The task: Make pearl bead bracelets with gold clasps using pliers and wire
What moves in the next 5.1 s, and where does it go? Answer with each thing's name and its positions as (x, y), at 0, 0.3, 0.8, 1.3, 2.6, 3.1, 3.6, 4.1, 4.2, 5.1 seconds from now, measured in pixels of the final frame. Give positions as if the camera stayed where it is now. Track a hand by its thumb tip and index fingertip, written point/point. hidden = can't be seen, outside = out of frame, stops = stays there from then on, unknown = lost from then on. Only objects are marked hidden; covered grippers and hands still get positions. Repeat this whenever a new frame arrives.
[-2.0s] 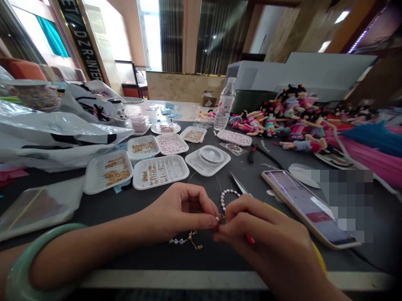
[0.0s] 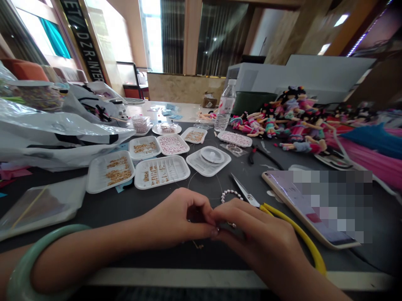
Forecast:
pearl bracelet with loose wire ends: (232, 200) (232, 199) (232, 198) (234, 196) (230, 204) (228, 203) (229, 205) (229, 209) stops
left hand: (223, 239)/(214, 232) (222, 241)/(213, 233) (222, 242)/(214, 234) (218, 242)/(211, 237) (189, 204)/(187, 211) (185, 196)/(183, 205) (188, 213)/(198, 213) (193, 242)/(194, 237) (191, 243)/(194, 238) (199, 246)/(192, 252)
right hand: (220, 228)/(214, 228) (218, 226)/(216, 231) (218, 229)/(215, 235) (217, 228)/(225, 250) (230, 214)/(228, 217) (232, 217)/(228, 220) (230, 215)/(228, 220) (235, 205)/(240, 210) (236, 205)/(244, 214) (231, 206)/(239, 213)

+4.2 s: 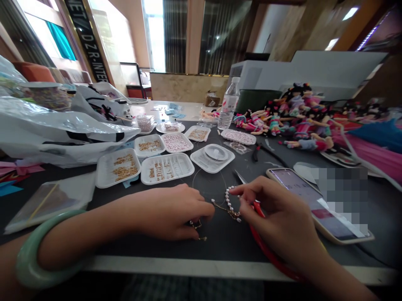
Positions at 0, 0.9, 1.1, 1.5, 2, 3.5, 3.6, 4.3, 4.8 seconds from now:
pearl bracelet with loose wire ends: (234, 203) (234, 203) (235, 202) (236, 198) (237, 197) stops
pearl bracelet with gold clasp and chain: (195, 224) (193, 230) (192, 231) (191, 235) (193, 230) (193, 234) (193, 234) (197, 230) (199, 232)
left hand: (197, 235)/(200, 231) (205, 238)/(198, 244) (206, 234)/(204, 240) (221, 221)/(219, 221) (227, 220)/(227, 207) (226, 234)/(227, 214) (226, 232)/(227, 214) (226, 230)/(225, 217) (231, 223)/(228, 216)
right hand: (240, 199)/(249, 207) (236, 200)/(243, 206) (236, 201)/(242, 206) (236, 222)/(246, 230) (227, 223)/(247, 233) (226, 246)/(250, 235) (226, 243)/(250, 232) (227, 231)/(251, 231) (227, 223)/(247, 236)

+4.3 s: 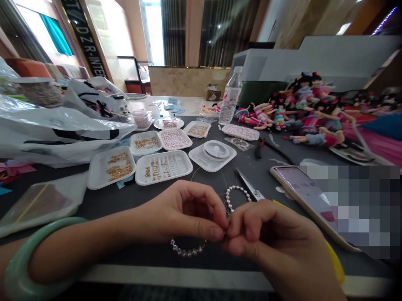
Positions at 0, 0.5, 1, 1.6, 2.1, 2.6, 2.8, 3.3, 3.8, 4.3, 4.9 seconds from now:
pearl bracelet with loose wire ends: (238, 198) (239, 199) (239, 203) (240, 201) (241, 201) (245, 195) (250, 193) (250, 195) (242, 202) (242, 198) (244, 205)
pearl bracelet with gold clasp and chain: (188, 245) (192, 246) (198, 247) (199, 252) (195, 254) hidden hidden hidden hidden hidden (181, 238)
black and red pliers: (266, 146) (266, 146) (266, 146) (266, 146) (266, 146) (266, 146) (266, 146) (266, 146) (266, 146) (275, 129) (395, 70)
left hand: (224, 242)/(223, 227) (230, 234)/(226, 226) (237, 228)/(238, 224) (244, 232)/(238, 226) (249, 236)/(242, 230) (244, 235)/(236, 233) (242, 232)/(231, 238) (241, 232)/(229, 238) (235, 235)/(230, 236) (229, 232)/(222, 230) (227, 222)/(217, 218)
right hand: (225, 243)/(254, 248) (226, 233)/(250, 252) (231, 223)/(257, 239) (225, 225)/(235, 231) (231, 218)/(246, 232) (232, 216)/(246, 233) (229, 220)/(249, 233) (226, 227)/(241, 235) (271, 138)/(271, 134) (260, 140)/(262, 136) (313, 93)/(305, 97)

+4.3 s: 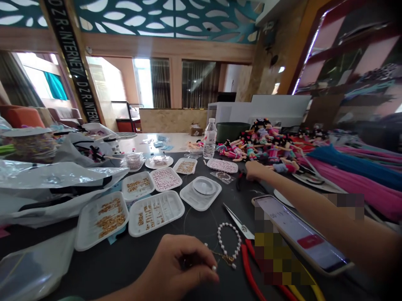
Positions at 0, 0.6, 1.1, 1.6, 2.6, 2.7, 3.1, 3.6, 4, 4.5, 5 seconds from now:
pearl bracelet with loose wire ends: (229, 242) (232, 250) (231, 255) (231, 254) (233, 254) (233, 254) (233, 251) (234, 252) (233, 248) (227, 246) (226, 257)
pearl bracelet with gold clasp and chain: hidden (181, 299) (178, 299) (178, 296) (181, 299) (180, 300) (181, 298) (179, 296) (181, 293) (178, 284) (177, 279)
black and red pliers: (243, 176) (268, 156) (368, 148) (359, 185) (288, 192) (292, 189) (283, 191) (274, 199) (256, 206) (235, 226) (232, 241)
left hand: (223, 282)/(217, 281) (220, 270)/(212, 267) (218, 268)/(212, 264) (217, 264)/(210, 262) (221, 267)/(210, 265) (221, 265)/(209, 263) (220, 263)/(208, 262) (219, 258)/(209, 259) (219, 257)/(207, 258) (212, 253)/(203, 251) (209, 249)/(202, 247)
right hand: (240, 174)/(241, 170) (264, 143)/(261, 144) (371, 148)/(384, 143) (333, 166)/(331, 170) (285, 203)/(277, 180) (292, 209)/(280, 179) (306, 202)/(265, 174) (289, 204)/(258, 187) (265, 220)/(245, 200) (231, 242)/(218, 211) (242, 248)/(217, 240)

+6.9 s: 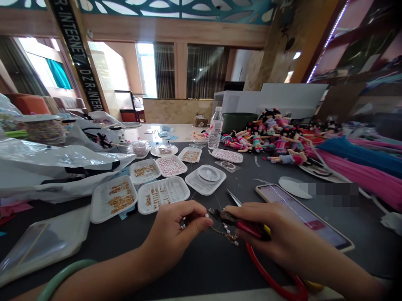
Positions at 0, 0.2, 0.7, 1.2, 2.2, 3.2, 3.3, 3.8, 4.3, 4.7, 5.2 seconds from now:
pearl bracelet with gold clasp and chain: hidden hidden hidden hidden hidden (182, 261) (182, 259) (189, 253) (191, 251) (193, 246) (191, 243)
right hand: (236, 231)/(222, 226) (236, 232)/(222, 225) (235, 232)/(223, 232) (236, 233)/(225, 233) (237, 237)/(226, 239) (234, 238)/(216, 221) (233, 238)/(214, 229) (232, 238)/(214, 224) (234, 238)/(216, 223) (236, 235)/(217, 216) (231, 235)/(216, 216)

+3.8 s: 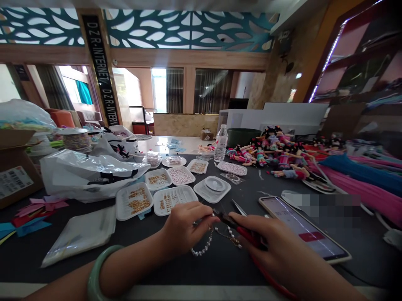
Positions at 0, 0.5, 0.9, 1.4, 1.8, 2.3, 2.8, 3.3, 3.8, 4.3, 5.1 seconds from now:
pearl bracelet with gold clasp and chain: (202, 242) (202, 243) (204, 242) (202, 239) (201, 239) (201, 238) (199, 235) (200, 235) (199, 236) (198, 235) (199, 232)
black and red pliers: (239, 227) (240, 229) (239, 230) (235, 228) (236, 228) (237, 227) (233, 225) (233, 225) (233, 224) (230, 225) (230, 222)
left hand: (217, 218)/(214, 219) (216, 217)/(213, 220) (215, 218)/(212, 223) (214, 219)/(211, 223) (215, 220)/(210, 223) (216, 218)/(211, 221) (215, 214)/(211, 220) (217, 213)/(212, 219) (216, 211)/(212, 217) stops
right hand: (236, 235)/(221, 224) (237, 236)/(222, 224) (239, 236)/(223, 220) (236, 235)/(222, 219) (236, 234)/(225, 232) (233, 232)/(219, 218) (232, 230)/(219, 216) (233, 229)/(219, 214) (232, 230)/(219, 214) (229, 230)/(217, 216) (227, 228)/(214, 215)

